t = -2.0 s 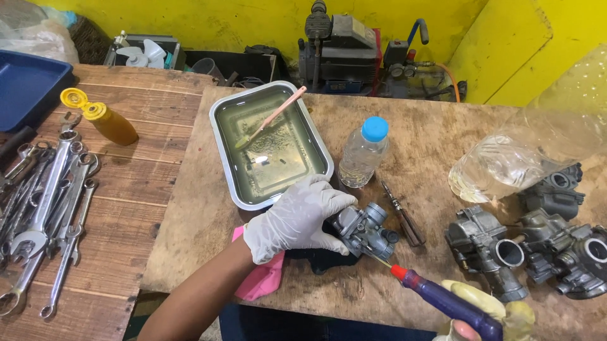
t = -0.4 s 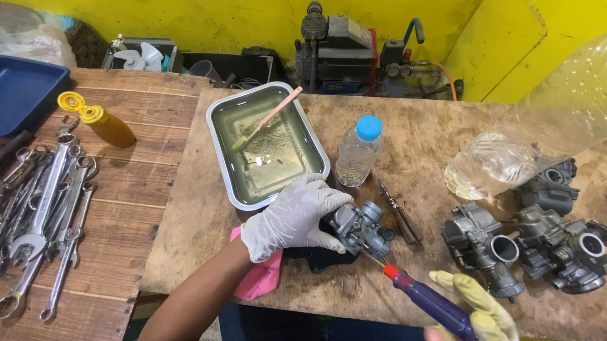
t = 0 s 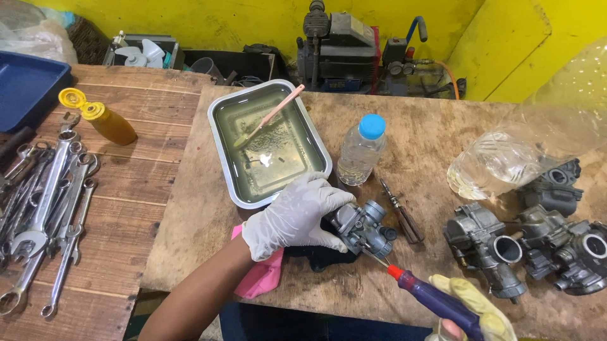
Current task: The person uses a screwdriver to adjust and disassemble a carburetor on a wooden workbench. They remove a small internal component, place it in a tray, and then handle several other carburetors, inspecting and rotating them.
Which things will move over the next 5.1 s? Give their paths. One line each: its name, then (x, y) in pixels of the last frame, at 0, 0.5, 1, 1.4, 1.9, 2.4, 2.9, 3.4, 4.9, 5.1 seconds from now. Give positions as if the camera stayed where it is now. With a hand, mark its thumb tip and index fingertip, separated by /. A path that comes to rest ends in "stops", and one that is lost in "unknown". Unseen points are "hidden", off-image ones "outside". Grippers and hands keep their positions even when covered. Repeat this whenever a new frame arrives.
right hand: (466, 292)/(438, 277) (460, 318)/(440, 284) (457, 295)/(434, 275) (487, 312)/(441, 281) (477, 328)/(452, 291) (476, 330)/(477, 282) (474, 319)/(443, 279) (470, 327)/(457, 287) (473, 334)/(447, 293) (436, 336)/(463, 304)

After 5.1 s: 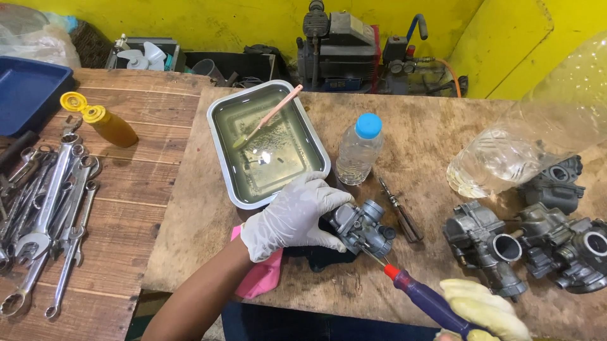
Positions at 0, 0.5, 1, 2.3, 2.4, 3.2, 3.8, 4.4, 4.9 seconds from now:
screwdriver with blue and red handle: (424, 298) (431, 292) (413, 281) (446, 289) (445, 288) (442, 293) (438, 288) (447, 290) (443, 293)
right hand: (435, 334)/(461, 301) (462, 316)/(443, 276) (441, 291)/(452, 274) (455, 293)/(502, 299) (454, 292)/(504, 298) (441, 292)/(498, 303) (435, 287)/(461, 287) (456, 285)/(509, 302) (455, 306)/(513, 299)

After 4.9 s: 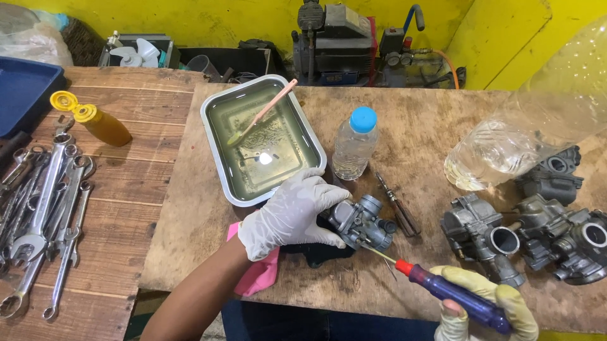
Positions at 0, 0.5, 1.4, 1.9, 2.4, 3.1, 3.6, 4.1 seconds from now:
screwdriver with blue and red handle: (440, 287) (442, 284) (444, 285) (439, 287) (440, 288) (444, 316) (420, 282) (416, 278)
right hand: (453, 300)/(510, 292) (456, 307)/(502, 301) (461, 303)/(502, 302) (444, 303)/(467, 296) (474, 313)/(501, 295) (414, 290)/(413, 276) (361, 246)/(371, 239) (363, 249)/(365, 243)

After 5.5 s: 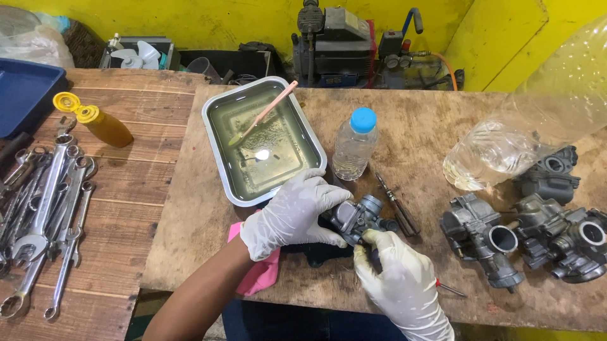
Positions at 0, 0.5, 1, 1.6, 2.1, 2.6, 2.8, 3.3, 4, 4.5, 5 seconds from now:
screwdriver with blue and red handle: (415, 274) (414, 274) (416, 274) (413, 279) (415, 276) (388, 265) (368, 244) (380, 194) (421, 233) (458, 268) (453, 268)
small silver carburetor: (360, 221) (360, 221) (361, 221) (361, 222) (360, 222) (360, 217) (368, 205) (357, 212) (343, 220) (361, 223) (361, 222)
small brass screw: hidden (361, 242) (362, 241) (366, 247) (372, 244) (344, 235) (319, 217) (301, 187) (283, 157) stops
left hand: (346, 250)/(349, 199) (346, 251)/(348, 199) (347, 251)/(349, 200) (348, 250)/(349, 201) (348, 251)/(348, 205) (348, 251)/(349, 200) (346, 232)/(347, 203) (339, 227)/(339, 199) (348, 247)/(333, 211) (347, 251)/(349, 203) (347, 252)/(348, 204)
right hand: (361, 246)/(367, 236) (367, 246)/(367, 238) (369, 246)/(368, 240) (376, 256)/(376, 245) (381, 253)/(380, 234) (351, 248)/(353, 231) (321, 226)/(324, 216) (299, 184)/(312, 188) (312, 194)/(313, 160) (484, 255)/(475, 226) (486, 264)/(484, 244)

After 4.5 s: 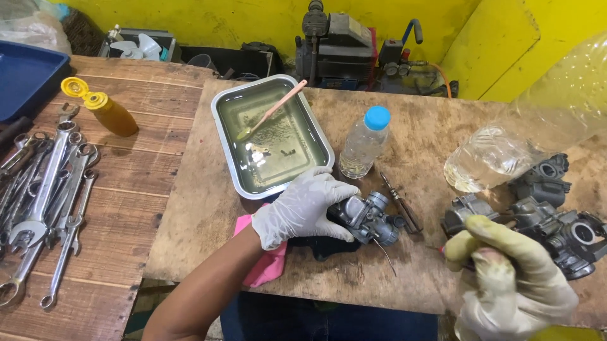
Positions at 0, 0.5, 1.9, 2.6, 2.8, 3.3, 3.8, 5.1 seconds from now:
screwdriver with blue and red handle: (465, 258) (457, 260) (450, 249) (480, 279) (570, 311) (521, 286) (500, 288) (382, 212)
left hand: (353, 245)/(356, 199) (353, 245)/(355, 200) (352, 252)/(363, 183) (352, 251)/(364, 182) (356, 250)/(365, 180) (355, 251)/(367, 181) (354, 244)/(365, 184) (348, 242)/(352, 197)
right hand: (490, 245)/(481, 219) (489, 257)/(486, 238) (470, 234)/(465, 211) (477, 284)/(478, 250) (542, 303)/(556, 263) (481, 273)/(522, 248) (471, 274)/(497, 254) (332, 208)/(330, 188)

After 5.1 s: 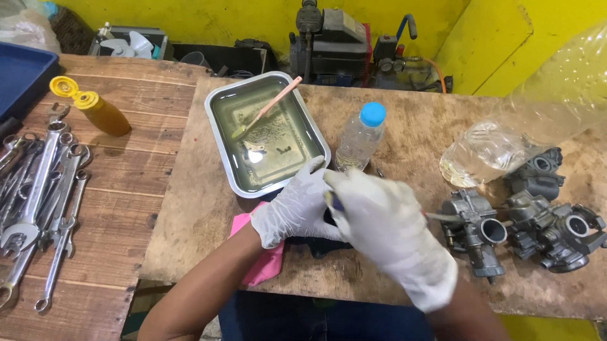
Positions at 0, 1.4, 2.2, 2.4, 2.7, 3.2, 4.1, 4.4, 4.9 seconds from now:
screwdriver with blue and red handle: (379, 208) (324, 140) (356, 158) (358, 174) (402, 239) (399, 252) (396, 254) (391, 251) (388, 252)
left hand: (346, 239)/(349, 194) (360, 240)/(362, 186) (356, 223)/(348, 179) (349, 241)/(351, 190) (351, 236)/(341, 201) (354, 236)/(351, 192) (352, 235)/(352, 188) (354, 238)/(353, 190) (353, 237)/(351, 194)
right hand: (330, 205)/(328, 185) (284, 133)/(283, 140) (294, 155)/(297, 151) (321, 179)/(327, 170) (382, 229)/(382, 221) (382, 245)/(385, 227) (377, 243)/(377, 230) (373, 241)/(372, 227) (373, 241)/(372, 228)

